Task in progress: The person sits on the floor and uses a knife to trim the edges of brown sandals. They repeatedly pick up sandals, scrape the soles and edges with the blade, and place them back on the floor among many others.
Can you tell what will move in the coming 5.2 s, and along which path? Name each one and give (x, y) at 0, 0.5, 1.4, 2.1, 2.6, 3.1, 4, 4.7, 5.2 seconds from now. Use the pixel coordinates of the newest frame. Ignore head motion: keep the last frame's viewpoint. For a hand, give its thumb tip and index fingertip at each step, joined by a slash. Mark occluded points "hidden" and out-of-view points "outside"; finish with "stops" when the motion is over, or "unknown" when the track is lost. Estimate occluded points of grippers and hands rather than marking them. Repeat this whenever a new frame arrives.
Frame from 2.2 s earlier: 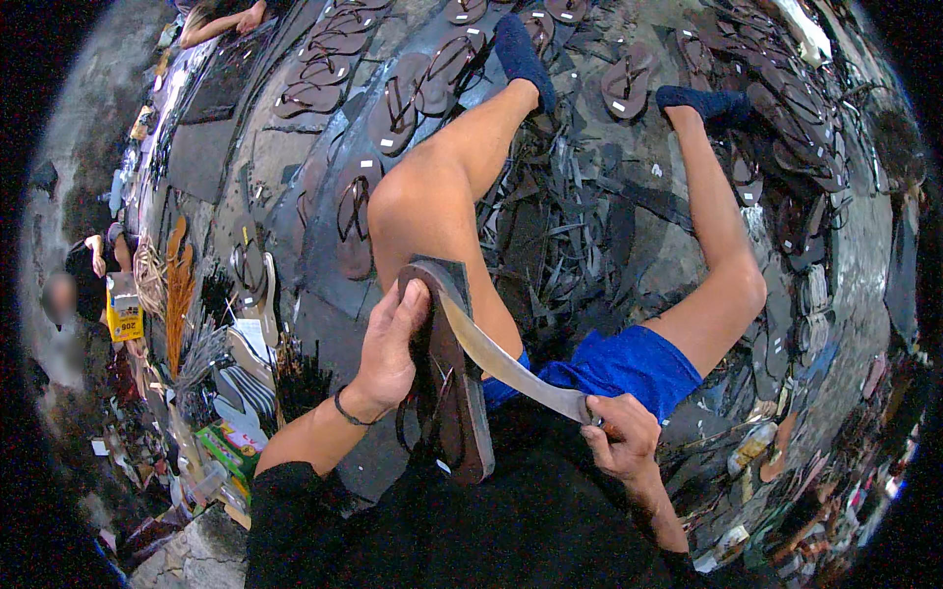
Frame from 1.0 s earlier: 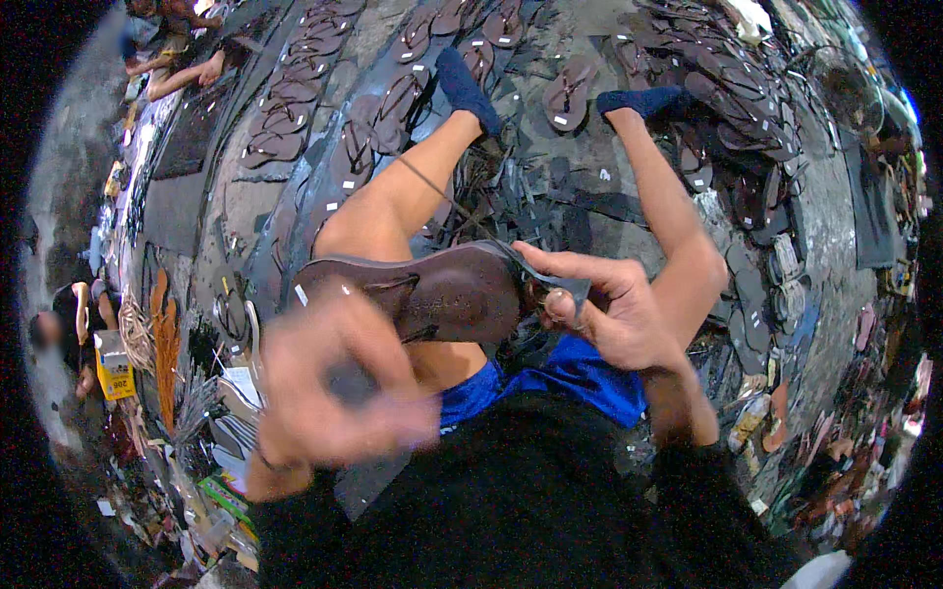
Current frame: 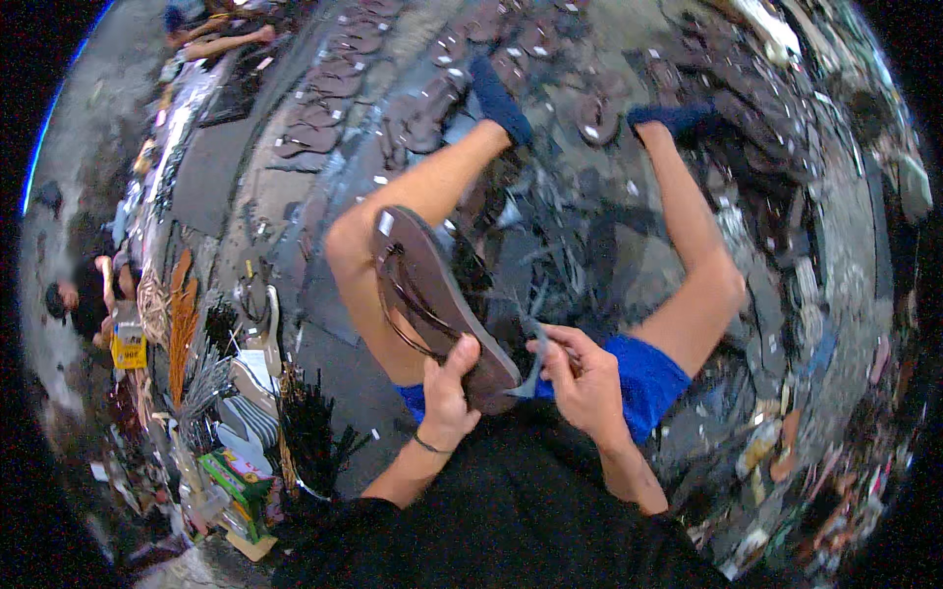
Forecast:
long knife with wooden handle: (511, 305) (815, 230) hidden hidden hidden hidden hidden hidden hidden
brown flip-flop sandal: (442, 309) (780, 92) hidden hidden hidden hidden hidden hidden hidden
dark rubber sheet with a row of sandals: (336, 77) (336, 77) (344, 62) (395, 38) (607, 92) (630, 116) (621, 113) (610, 149) (624, 156)
left hand: (471, 343)/(478, 327) (337, 178)/(353, 173) (311, 169)/(316, 175) (318, 125)/(339, 141) (532, 168)/(549, 188) (540, 257)/(532, 240) (571, 143)/(544, 166) (556, 161)/(537, 180) (584, 216)/(561, 202)
right hand: (543, 346)/(542, 334) (800, 245)/(790, 230) (593, 92)/(595, 83) (409, 53)/(427, 57) (774, 173)/(821, 144) (606, 267)/(620, 276) (637, 233)/(653, 222) (637, 238)/(652, 228) (703, 194)/(679, 207)

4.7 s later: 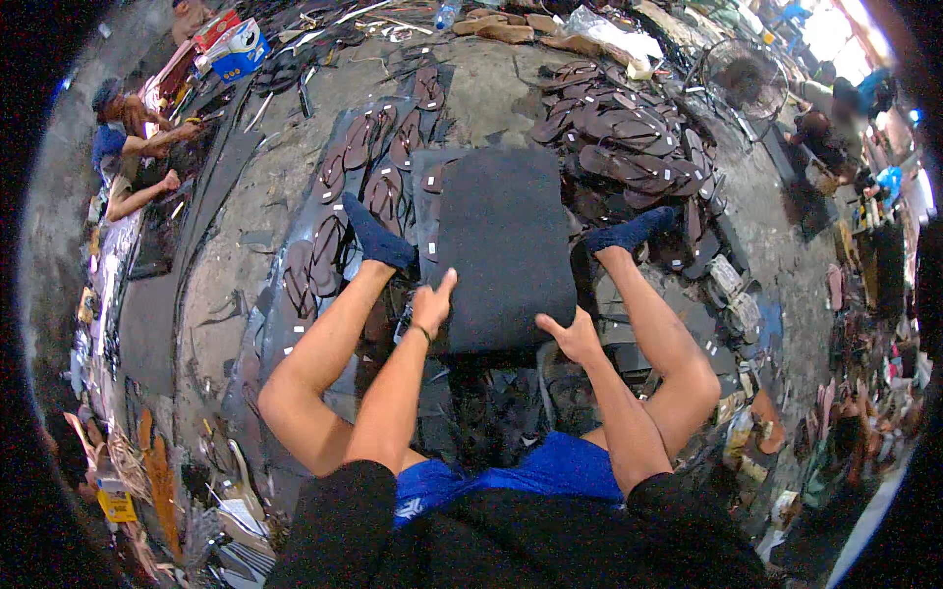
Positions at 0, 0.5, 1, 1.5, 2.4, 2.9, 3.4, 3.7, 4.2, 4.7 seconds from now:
long knife with wooden handle: hidden hidden hidden hidden hidden hidden hidden (643, 376) (697, 368) (512, 389)
dark rubber sheet with a row of sandals: (498, 243) (510, 247) (504, 229) (511, 239) (523, 238) (549, 257) (664, 212) (620, 245) (591, 249) (594, 274)
brown flip-flop sandal: hidden hidden hidden hidden hidden hidden hidden (486, 266) (502, 258) (522, 258)
left hand: (448, 274)/(438, 295) (480, 325)/(460, 314) (479, 352)/(450, 316) (479, 330)/(471, 332) (554, 368)/(531, 341) (532, 412)/(509, 407) (505, 224)/(519, 204) (475, 340)/(491, 319) (433, 336)/(411, 332) (445, 343)/(454, 354)
right hand: (539, 324)/(553, 306) (590, 258)/(575, 275) (580, 260)/(587, 270) (559, 292)/(575, 311) (495, 232)/(514, 203) (498, 177)/(508, 164) (685, 221)/(692, 224) (675, 381)/(686, 379) (661, 407)/(668, 399) (515, 455)/(520, 439)

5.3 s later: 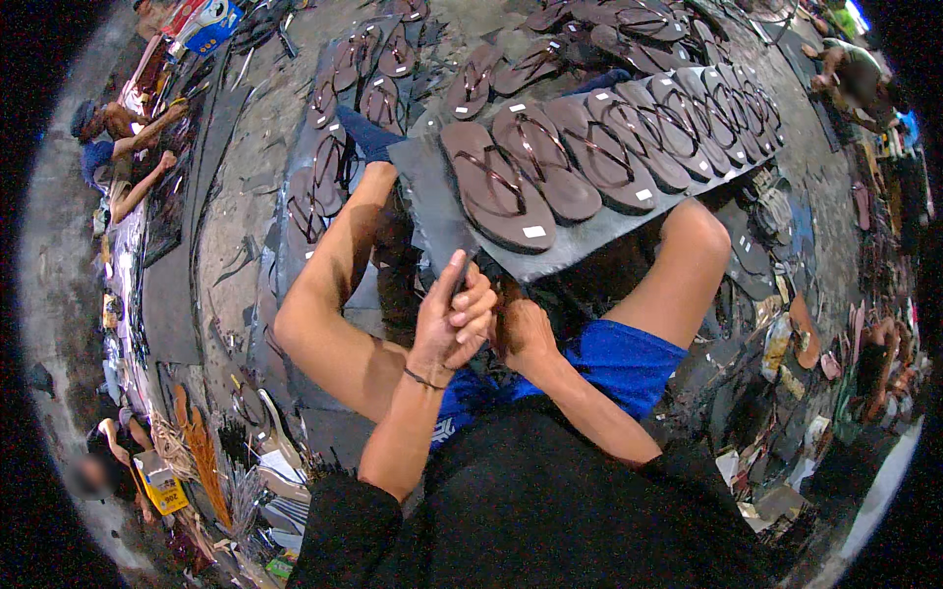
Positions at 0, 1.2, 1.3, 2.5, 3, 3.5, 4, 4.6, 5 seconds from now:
long knife with wooden handle: hidden (648, 269) (649, 267) (517, 216) (486, 191) (447, 161) (490, 246) (483, 387) (423, 345)
dark rubber sheet with a row of sandals: (604, 162) (639, 150) (640, 153) (612, 167) (619, 147) stops
brown flip-flop sandal: (497, 187) (498, 184) (498, 188) (480, 236) (471, 233) (396, 306) (347, 364) (408, 412) (418, 400)
brown flip-flop sandal: (545, 162) (560, 154) (564, 158) (521, 188) (498, 182) stops
wide dark rubber offcut strip: (430, 203) (411, 209) stops
left hand: (451, 255)/(463, 281) (515, 216)/(526, 217) (515, 225)/(527, 225) (485, 275)/(499, 268) (473, 268)/(484, 261) (381, 409)/(357, 372) (247, 369)/(255, 334) (340, 352)/(339, 331) (382, 357)/(371, 323)
right hand: (492, 320)/(498, 307) (626, 335)/(618, 324) (626, 344)/(619, 331) (539, 289)/(540, 256) (511, 243)/(518, 222) (463, 191)/(442, 208) (499, 345)/(493, 315) (558, 418)/(555, 393) (518, 377)/(513, 344)

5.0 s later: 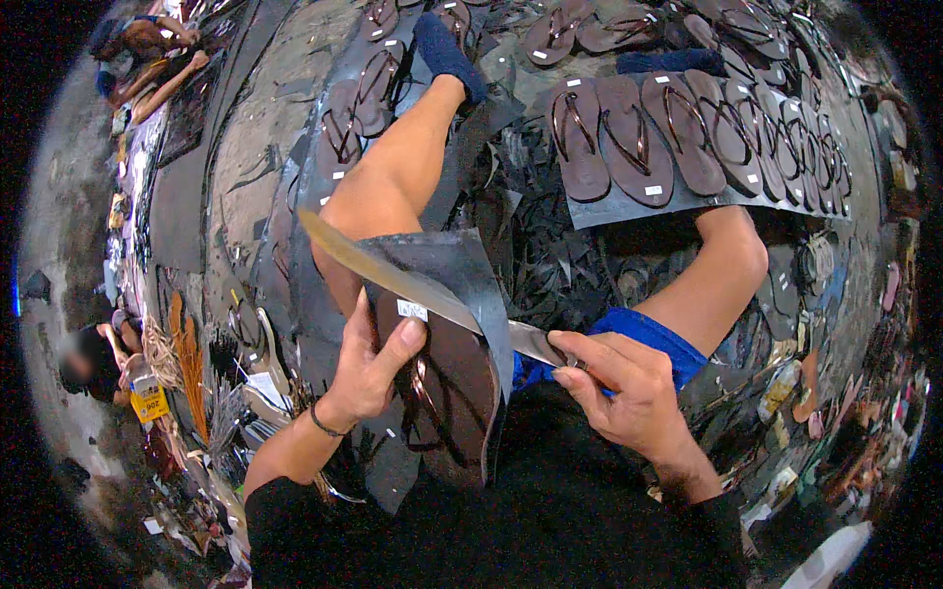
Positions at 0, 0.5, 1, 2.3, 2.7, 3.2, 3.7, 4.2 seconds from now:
long knife with wooden handle: (460, 312) (434, 293) (542, 228) (473, 341) (427, 308) (451, 179) (577, 218) (480, 341)
brown flip-flop sandal: (442, 375) (450, 386) (402, 269) (417, 318) (417, 334) (460, 355) (399, 365) (419, 388)
left hand: (412, 321)/(403, 274) (434, 330)/(430, 287) (442, 431)/(439, 376) (407, 338)/(424, 313) (408, 352)/(432, 332) (461, 400)/(459, 360) (361, 291)/(373, 268) (375, 310)/(378, 271)
right hand: (559, 376)/(564, 339) (542, 331)/(542, 298) (556, 284)/(547, 209) (541, 401)/(536, 370) (492, 345)/(487, 319) (468, 219)/(477, 249) (608, 311)/(616, 279) (547, 390)/(553, 360)

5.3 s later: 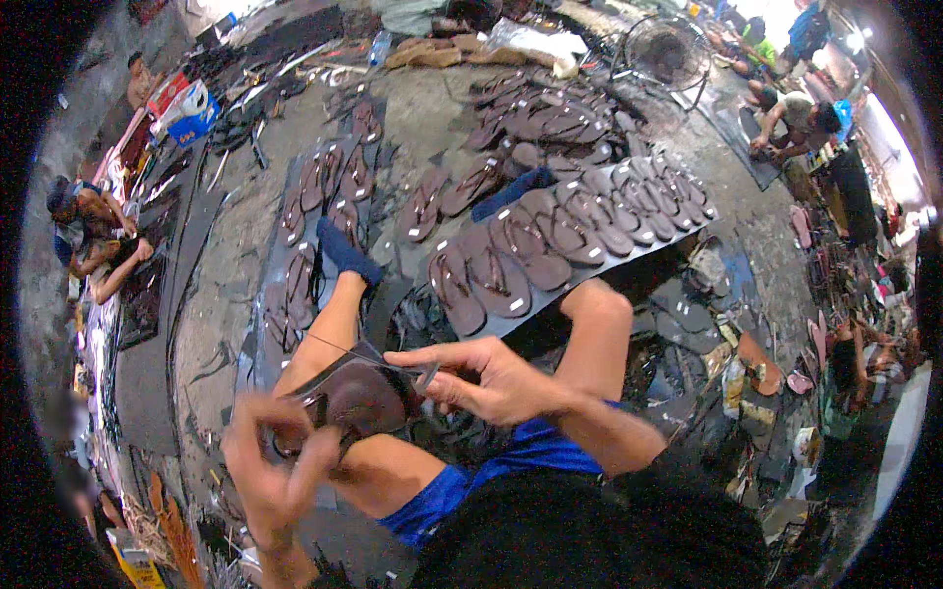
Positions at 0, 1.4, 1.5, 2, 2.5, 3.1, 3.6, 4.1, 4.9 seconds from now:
long knife with wooden handle: (386, 365) (391, 447) (370, 428) (347, 384) (418, 473) (387, 366) (545, 235) (534, 355) (490, 380)
dark rubber sheet with a row of sandals: (575, 236) (575, 236) (575, 236) (575, 236) (575, 236) (575, 236) (571, 224) (556, 254) (549, 270)
brown flip-flop sandal: (342, 408) (370, 456) (369, 459) (403, 481) (372, 501) (369, 451) (517, 85) hidden hidden
brown flip-flop sandal: (457, 289) (457, 289) (457, 289) (457, 289) (457, 289) (457, 289) (450, 288) (424, 303) (427, 319)
left hand: (363, 457)/(337, 408) (371, 465)/(400, 461) (371, 467)/(401, 468) (382, 486)/(379, 453) (317, 448)/(316, 435) (304, 396)/(311, 385) (447, 295)/(451, 306) (439, 305)/(450, 311) (439, 330)/(448, 329)
right hand: (420, 393)/(388, 360) (451, 470)/(442, 451) (423, 452)/(415, 433) (388, 434)/(390, 418) (489, 489)/(478, 467) (421, 423)/(422, 420) (528, 267)/(527, 273) (536, 419)/(541, 396) (488, 394)/(500, 384)

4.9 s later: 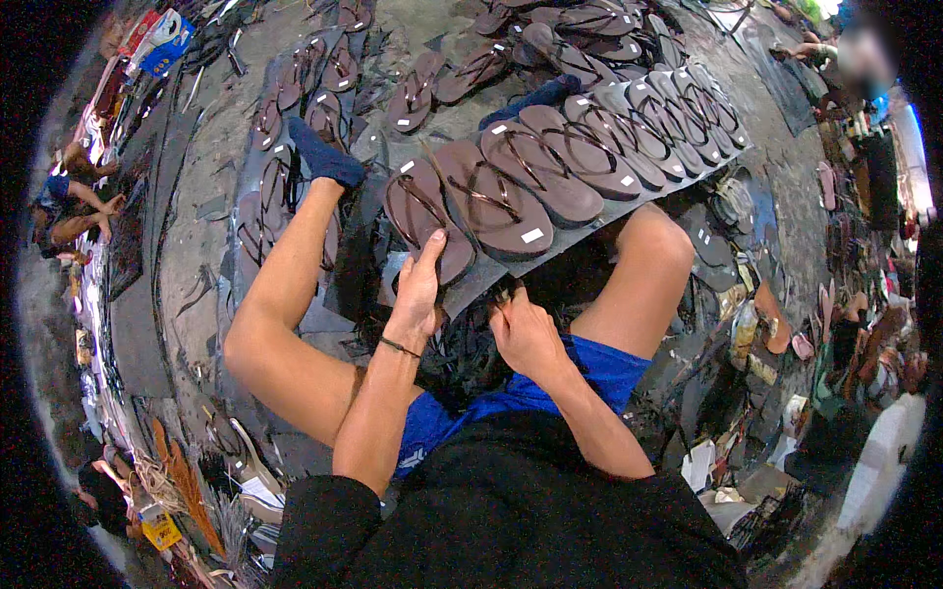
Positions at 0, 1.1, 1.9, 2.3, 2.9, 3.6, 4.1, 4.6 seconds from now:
long knife with wooden handle: (498, 294) (392, 266) (321, 320) (314, 278) (395, 386) (322, 353) (424, 208) (479, 351)
dark rubber sheet with a row of sandals: (575, 174) (593, 148) stops
brown flip-flop sandal: (427, 221) (298, 322) (306, 371) (363, 418) (336, 441) (339, 433) (216, 373) (334, 316)
left hand: (441, 233)/(452, 232) (315, 349)/(347, 340) (329, 389)/(362, 380) (317, 388)/(320, 346) (288, 372)/(289, 355) (323, 385)/(313, 361) (170, 365)/(173, 329) (372, 308)/(376, 292)
right hand: (494, 311)/(509, 300) (445, 319)/(432, 291) (390, 350)/(376, 319) (364, 352)/(368, 323) (466, 419)/(460, 390) (391, 371)/(393, 347) (429, 208)/(421, 208) (531, 408)/(533, 381)

